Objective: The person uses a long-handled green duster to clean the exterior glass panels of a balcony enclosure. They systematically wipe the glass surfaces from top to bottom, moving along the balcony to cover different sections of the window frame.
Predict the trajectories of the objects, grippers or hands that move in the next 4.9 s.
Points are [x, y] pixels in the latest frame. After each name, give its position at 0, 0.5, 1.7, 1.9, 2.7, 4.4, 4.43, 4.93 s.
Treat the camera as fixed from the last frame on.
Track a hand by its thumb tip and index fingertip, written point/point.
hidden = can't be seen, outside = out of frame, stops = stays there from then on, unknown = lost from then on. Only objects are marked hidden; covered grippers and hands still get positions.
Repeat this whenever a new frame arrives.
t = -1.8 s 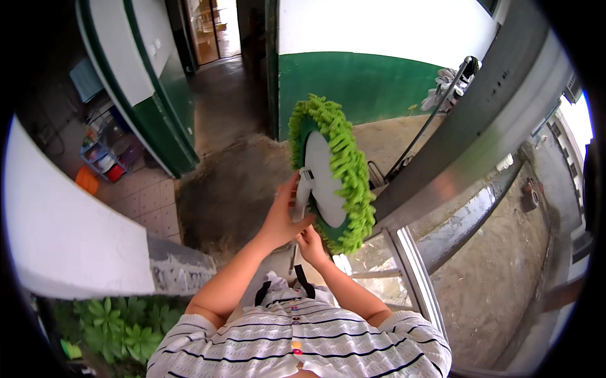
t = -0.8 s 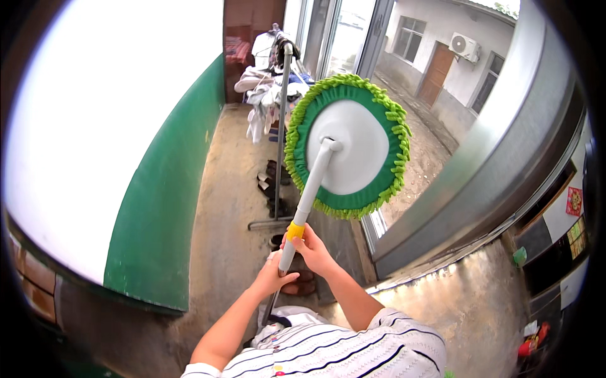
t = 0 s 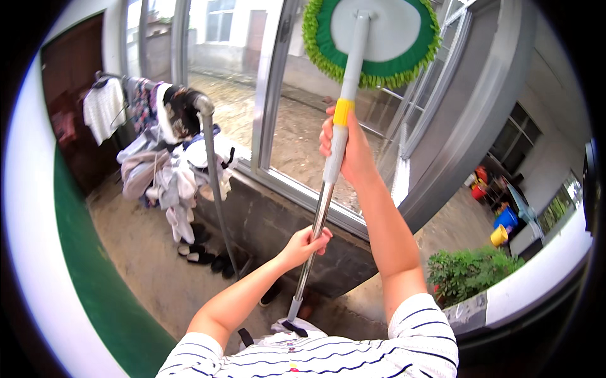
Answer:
long-handled green duster: [344, 112] [388, 52] [454, 30] [469, 21] outside [361, 62] [358, 72] [383, 49]
left hand: [327, 237]/[328, 236] [361, 165]/[353, 171] [452, 66]/[445, 65] [463, 66]/[456, 57] [367, 21]/[357, 17] [335, 196]/[327, 189] [333, 204]/[324, 196] [357, 135]/[347, 123]
right hand: [352, 112]/[331, 114] [388, 48]/[380, 52] [338, 192]/[336, 206] [373, 150]/[372, 164] [320, 119]/[324, 133] [308, 250]/[312, 253] [306, 256]/[310, 259] [313, 201]/[315, 208]

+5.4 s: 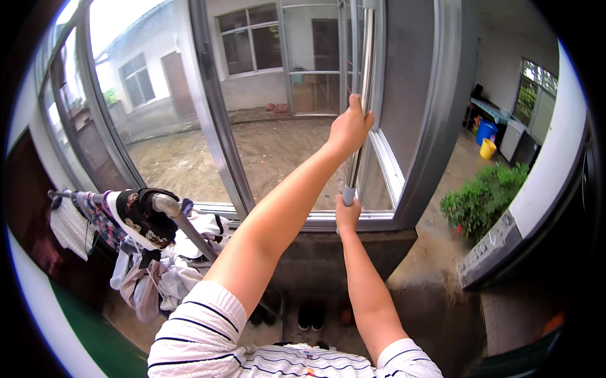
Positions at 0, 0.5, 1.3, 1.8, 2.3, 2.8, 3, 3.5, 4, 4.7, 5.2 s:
long-handled green duster: [367, 66] [378, 133] [397, 94] [406, 99] [408, 141] [379, 131] [364, 78] [314, 101] [325, 122] [323, 156] [306, 187]
left hand: [371, 115]/[355, 103] [361, 257]/[352, 247] [404, 117]/[386, 103] [378, 245]/[370, 235] [426, 71]/[404, 60] [414, 251]/[402, 247] [409, 220]/[396, 215] [359, 142]/[346, 142] [433, 210]/[420, 211] [401, 200]/[393, 201] [412, 223]/[407, 225]
right hand: [339, 195]/[341, 202] [330, 294]/[333, 295] [360, 207]/[362, 214] [340, 292]/[342, 298] [391, 186]/[392, 199] [393, 290]/[396, 291] [392, 267]/[397, 269] [378, 217]/[384, 218] [442, 249]/[446, 248] [427, 242]/[432, 240] [445, 251]/[449, 246]

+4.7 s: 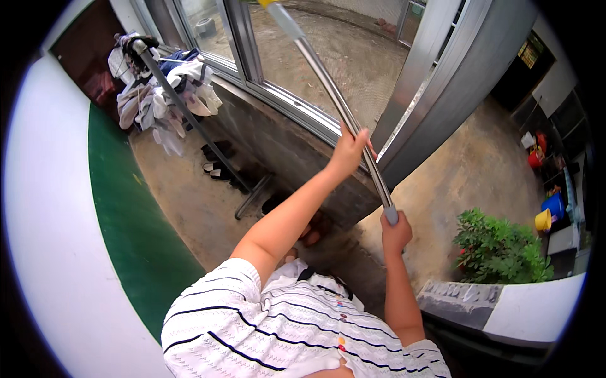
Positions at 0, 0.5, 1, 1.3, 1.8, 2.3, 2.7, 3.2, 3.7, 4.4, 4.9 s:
long-handled green duster: [301, 40] [280, 66] [270, 78] [251, 74] [255, 89] [302, 112] [333, 132] [384, 190] [288, 86] [367, 159] [369, 166]
left hand: [366, 132]/[360, 128] [375, 173]/[371, 172] [317, 129]/[321, 132] [289, 114]/[289, 112] [272, 102]/[280, 108] [330, 129]/[334, 134] [368, 156]/[366, 158] [416, 223]/[411, 221] [316, 123]/[314, 122] [346, 203]/[345, 184] [343, 216]/[344, 198]
right hand: [384, 214]/[392, 218] [399, 245]/[408, 244] [390, 245]/[400, 243] [376, 231]/[384, 231] [375, 244]/[383, 243] [438, 276]/[445, 273] [454, 299]/[462, 297] [456, 338]/[461, 340] [375, 267]/[384, 266] [320, 305]/[325, 308] [362, 232]/[372, 227]

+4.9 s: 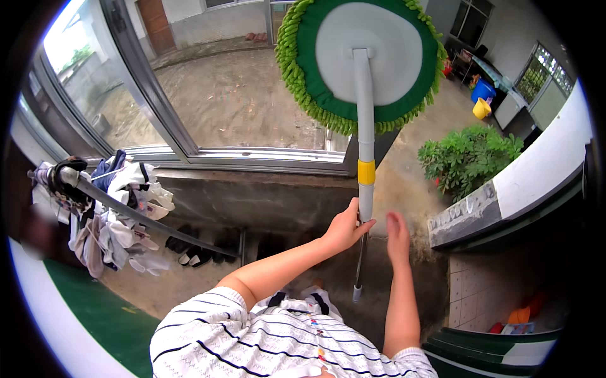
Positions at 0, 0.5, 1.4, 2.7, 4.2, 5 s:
long-handled green duster: [366, 172] [280, 70] [346, 79] [245, 149] [290, 178] [282, 156]
left hand: [372, 223]/[362, 209] [279, 156]/[279, 151] [313, 149]/[313, 171] [274, 196]/[287, 201] [313, 224]/[327, 231] [288, 209]/[302, 224]
right hand: [385, 225]/[388, 215] [249, 67]/[266, 66] [320, 68]/[330, 70] [230, 147]/[240, 136] [274, 174]/[283, 166] [379, 134]/[371, 119]

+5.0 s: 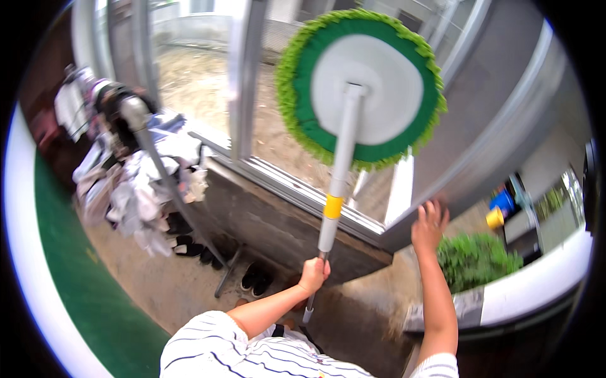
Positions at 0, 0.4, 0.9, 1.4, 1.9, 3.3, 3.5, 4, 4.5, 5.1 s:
long-handled green duster: [332, 207] [309, 148] outside outside hidden [57, 70] [58, 63] [60, 57] [59, 53] [54, 50]
left hand: [319, 257]/[323, 273] [296, 226]/[304, 247] [211, 87]/[242, 133] [118, 132]/[124, 97] [39, 187]/[50, 161] [55, 112]/[60, 115] [56, 104]/[60, 107] [58, 90]/[60, 94] [53, 87]/[55, 92] [51, 76]/[52, 80]
right hand: [420, 222]/[421, 207] [395, 228]/[406, 211] [284, 260]/[290, 270] [190, 243]/[194, 251] [75, 218]/[80, 223] [54, 97]/[55, 104] [55, 85]/[56, 92] [59, 72]/[60, 79] [57, 70]/[58, 75] [58, 55]/[59, 58]

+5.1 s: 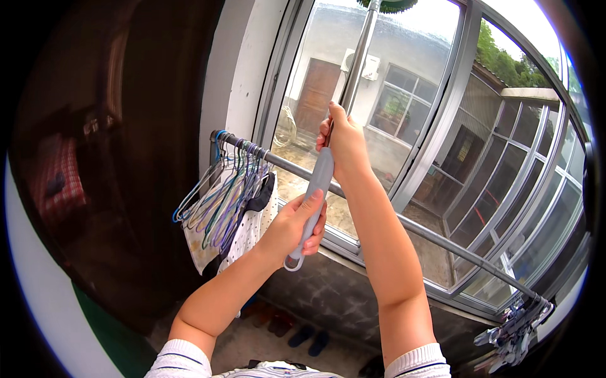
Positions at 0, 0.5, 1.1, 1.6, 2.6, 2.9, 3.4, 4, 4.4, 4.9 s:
long-handled green duster: [356, 71] [337, 70] [400, 113] [312, 114] [332, 107] [348, 123] [287, 156] [321, 332] [345, 263] [347, 170]
left hand: [318, 188]/[323, 215] [322, 189]/[325, 216] [319, 288]/[319, 299] [285, 271]/[290, 290] [319, 289]/[325, 293] [318, 258]/[320, 235] [358, 289]/[354, 275] [374, 364]/[369, 360] [378, 318]/[372, 314] [360, 236]/[356, 228]
right hand: [333, 104]/[330, 119] [319, 114]/[318, 130] [350, 205]/[341, 223] [288, 197]/[287, 213] [308, 237]/[318, 241] [326, 277]/[335, 282] [342, 323]/[352, 323] outside [376, 367]/[382, 366] [340, 310]/[343, 315]

